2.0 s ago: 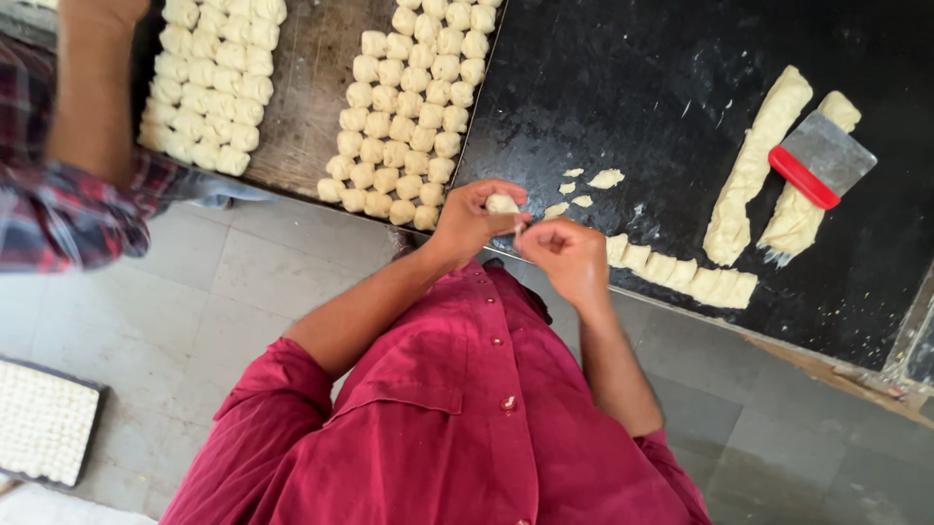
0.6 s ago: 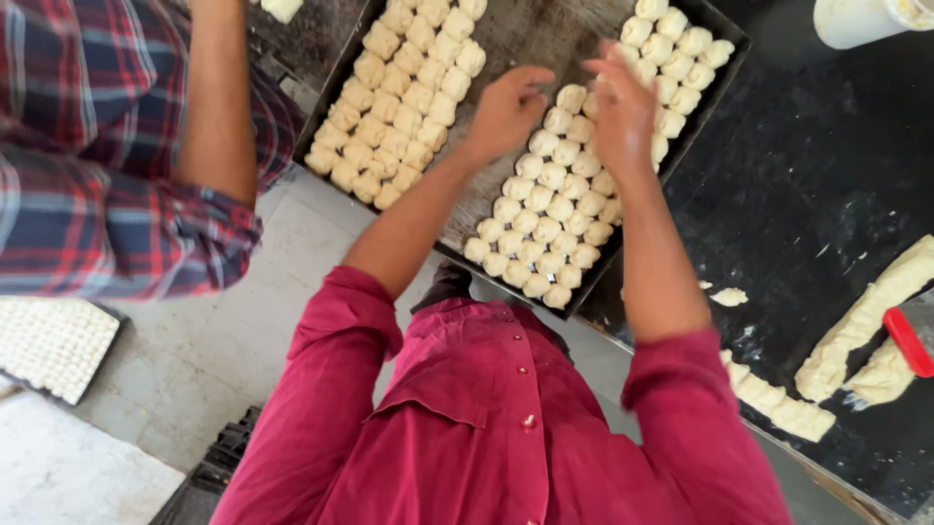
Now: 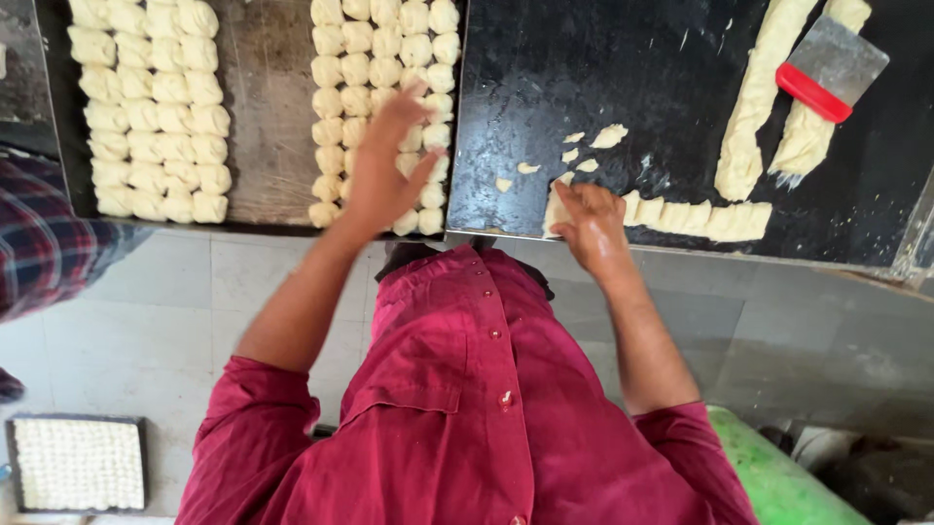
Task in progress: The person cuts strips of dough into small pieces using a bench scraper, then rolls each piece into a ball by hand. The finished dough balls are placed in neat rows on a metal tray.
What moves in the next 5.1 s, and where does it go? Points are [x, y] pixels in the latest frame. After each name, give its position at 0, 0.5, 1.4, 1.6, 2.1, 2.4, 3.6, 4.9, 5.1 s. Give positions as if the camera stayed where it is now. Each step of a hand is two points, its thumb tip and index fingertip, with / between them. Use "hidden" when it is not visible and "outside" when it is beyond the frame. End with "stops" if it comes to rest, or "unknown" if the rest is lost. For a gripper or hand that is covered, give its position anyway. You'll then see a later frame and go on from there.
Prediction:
small dough piece: [560, 209] [562, 259] [519, 263] [527, 284] [527, 249] [508, 207] outside hidden hidden
small dough piece: hidden [610, 239] [610, 239] [610, 239] [610, 239] [610, 239] hidden [529, 222] [540, 223]
flat dough scrap: hidden hidden hidden hidden hidden [572, 289] hidden [572, 147] [572, 147]
left hand: [438, 155]/[429, 115] [550, 232]/[561, 212] [517, 236]/[513, 182] [534, 236]/[552, 209] [534, 219]/[534, 213] [514, 199]/[515, 183] [449, 128]/[450, 107] [537, 212]/[541, 195] [525, 211]/[539, 201]
right hand: [554, 232]/[557, 190] [569, 241]/[568, 225] [546, 242]/[538, 221] [540, 240]/[554, 232] [535, 245]/[539, 238] [578, 292]/[578, 281] outside [547, 216]/[555, 202] [541, 229]/[536, 211]

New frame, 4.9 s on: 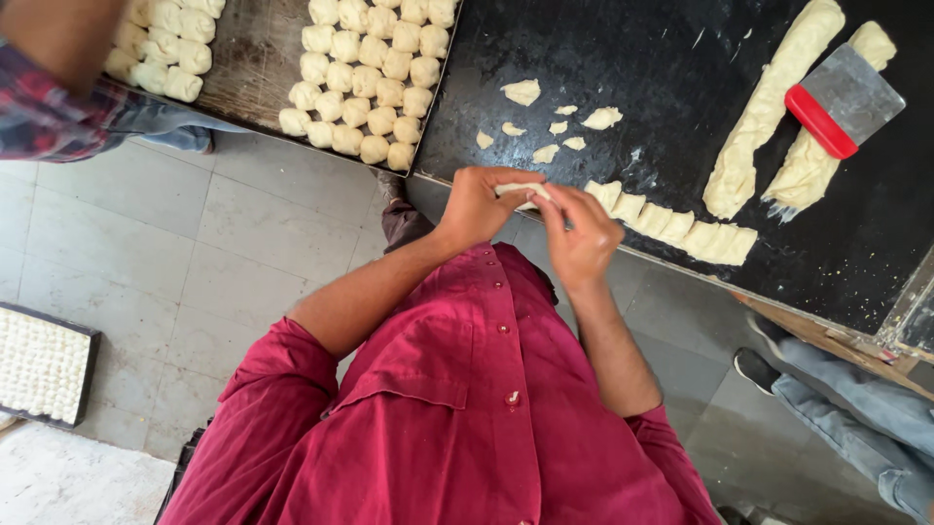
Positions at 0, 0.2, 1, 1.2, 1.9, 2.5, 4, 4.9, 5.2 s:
small dough piece: [521, 193] [532, 194] [527, 153] [524, 159] outside stops
small dough piece: [603, 195] [603, 195] [603, 195] [603, 195] [612, 206] [617, 212] [543, 194] [555, 177] [530, 87]
left hand: [530, 190]/[537, 174] [518, 185]/[534, 179] [538, 163]/[556, 148] [527, 176]/[550, 156] [479, 73]/[486, 55] [541, 165]/[550, 155] [546, 203]/[557, 157] [558, 188]/[584, 163] [530, 105]/[501, 34]
right hand: [540, 194]/[550, 181] [531, 206]/[529, 185] [542, 186]/[533, 173] [530, 175]/[535, 148] outside [612, 219]/[627, 191] [573, 204]/[569, 186] [569, 170]/[580, 109] [540, 89]/[530, 57]

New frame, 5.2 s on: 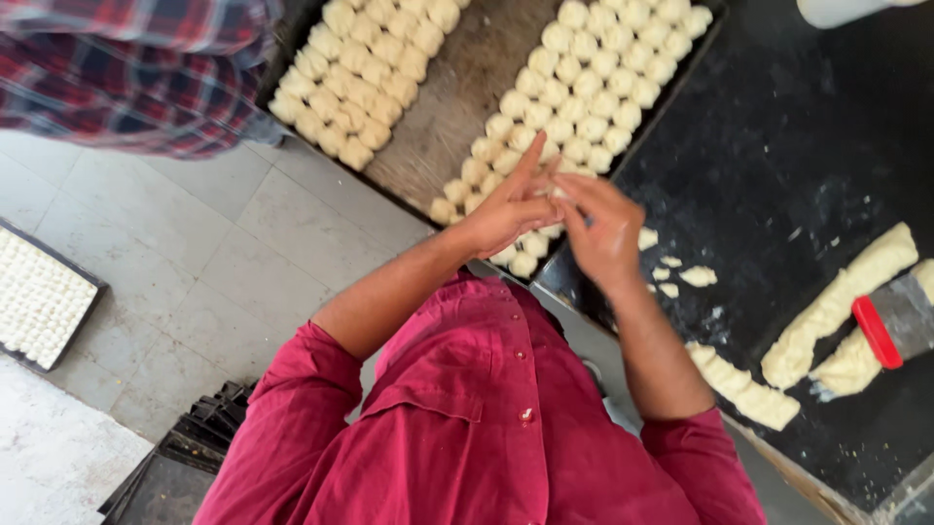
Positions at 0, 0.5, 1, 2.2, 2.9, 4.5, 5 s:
small dough piece: [556, 191] outside stops
small dough piece: [700, 356] [674, 336] [661, 326] [580, 310] [544, 275] [567, 70] hidden
tiny dough scrap: [671, 261] [671, 261] [671, 261] [671, 261] [620, 250] hidden hidden
left hand: [552, 208]/[542, 139] [520, 176]/[527, 159] [564, 258]/[576, 248] [555, 307]/[561, 295] [534, 260]/[548, 250] [504, 173]/[502, 121] [501, 209]/[513, 196]
right hand: [564, 200]/[562, 173] [698, 36]/outside [661, 325]/[674, 298] [560, 301]/[573, 283] [617, 241]/[622, 228] [588, 102]/[597, 81] [681, 160]/[693, 140]

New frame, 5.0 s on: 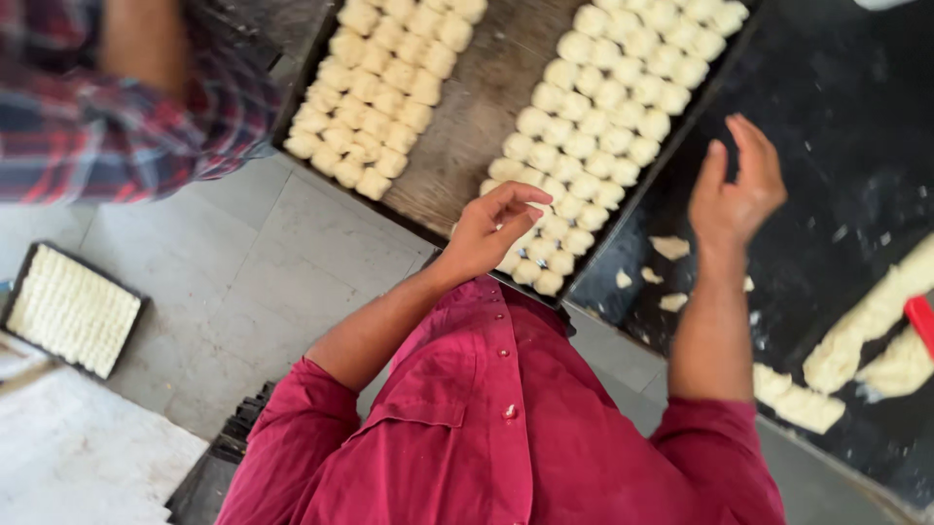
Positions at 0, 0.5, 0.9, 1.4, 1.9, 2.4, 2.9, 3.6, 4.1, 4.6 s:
small dough piece: [766, 384] [723, 334] [706, 344] [596, 325] [576, 291] [595, 312] [607, 312] [582, 298] [511, 213] hidden
tiny dough scrap: [651, 255] [651, 255] [651, 255] [651, 255] [637, 267] hidden hidden hidden hidden hidden
left hand: [533, 217]/[544, 202] [590, 284]/[602, 277] [599, 316]/[611, 309] [588, 308]/[601, 284] [557, 276]/[569, 264] [589, 286]/[598, 274] [594, 289]/[599, 271] [580, 278]/[603, 264] [486, 193]/[483, 147] [444, 219]/[457, 193]
right hand: [721, 142]/[734, 120] [693, 333]/[712, 305] [669, 338]/[686, 312] [580, 312]/[579, 296] [642, 277]/[646, 263] [593, 301]/[602, 287] [616, 294]/[615, 281] [583, 283]/[597, 250] [515, 209]/[515, 186] [619, 251]/[631, 227]

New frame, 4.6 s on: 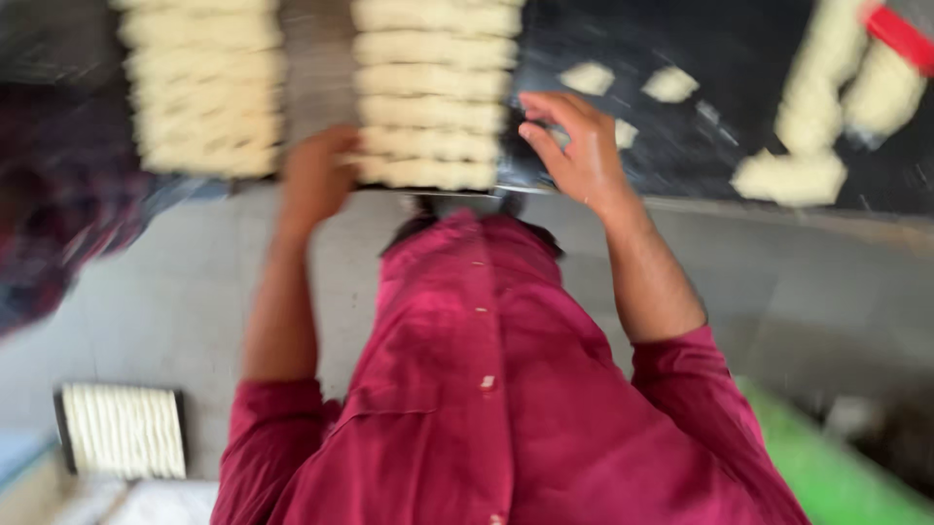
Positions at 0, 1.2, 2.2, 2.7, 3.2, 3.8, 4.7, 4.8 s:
small dough piece: [752, 176] [562, 211] [517, 194] [519, 219] [458, 213] [282, 157] [297, 161] [297, 161]
small dough piece: [784, 179] [784, 179] [784, 179] [784, 179] [784, 179] [784, 179] [721, 195] [706, 194]
tiny dough scrap: [546, 153] [546, 153] [567, 201] hidden hidden hidden hidden hidden
left hand: [356, 171]/[357, 138] [536, 191]/[547, 183] [509, 182]/[520, 162] [533, 193]/[545, 167] [482, 194]/[498, 158] [330, 127]/[319, 86] [470, 190]/[473, 154] [505, 207]/[515, 174]
right hand: [532, 133]/[534, 103] [547, 223]/[549, 196] [559, 179]/[554, 171] [542, 185]/[538, 175] [486, 200]/[476, 178] [357, 118]/[336, 91] [705, 206]/[717, 172] [685, 196]/[701, 174]

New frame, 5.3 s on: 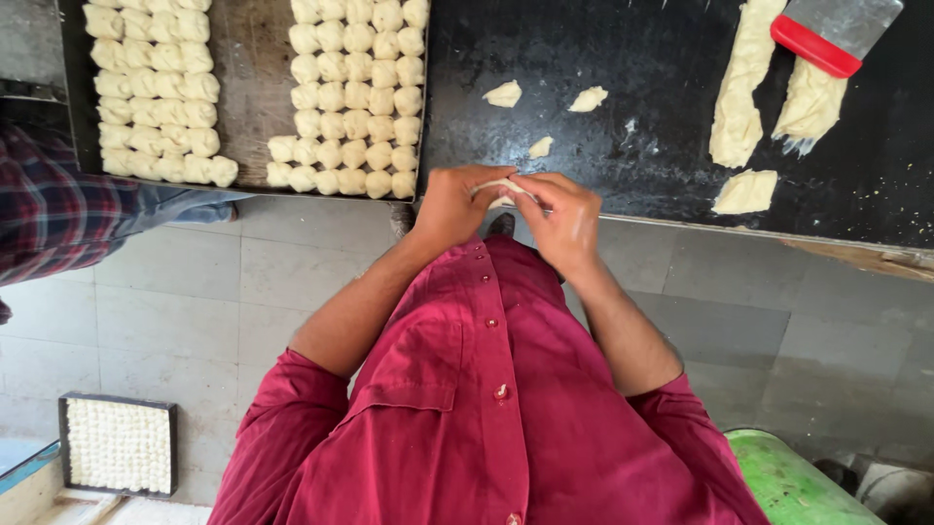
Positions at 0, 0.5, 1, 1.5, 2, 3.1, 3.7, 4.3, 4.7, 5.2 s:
small dough piece: [499, 191] [525, 187] [514, 182] [469, 196] [312, 104] [287, 114] stops
small dough piece: [741, 193] [741, 193] [741, 193] [741, 193] [741, 193] [820, 167] [560, 174] [530, 177] [533, 202] [526, 174]
left hand: [502, 186]/[511, 166] [513, 195]/[518, 175] [519, 183]/[539, 153] [495, 189]/[510, 154] [329, 122]/[313, 93] [546, 190]/[559, 160] [555, 177]/[566, 157] [534, 189]/[542, 157] [534, 195]/[557, 160] [540, 176]/[538, 160]
right hand: [513, 195]/[513, 176] [530, 192]/[535, 168] [524, 196]/[527, 185] [493, 182]/[487, 133] [359, 86]/[339, 70] [819, 163]/[865, 156] [567, 182]/[578, 158] [559, 194]/[558, 175] [535, 198]/[556, 186] [543, 201]/[548, 190]

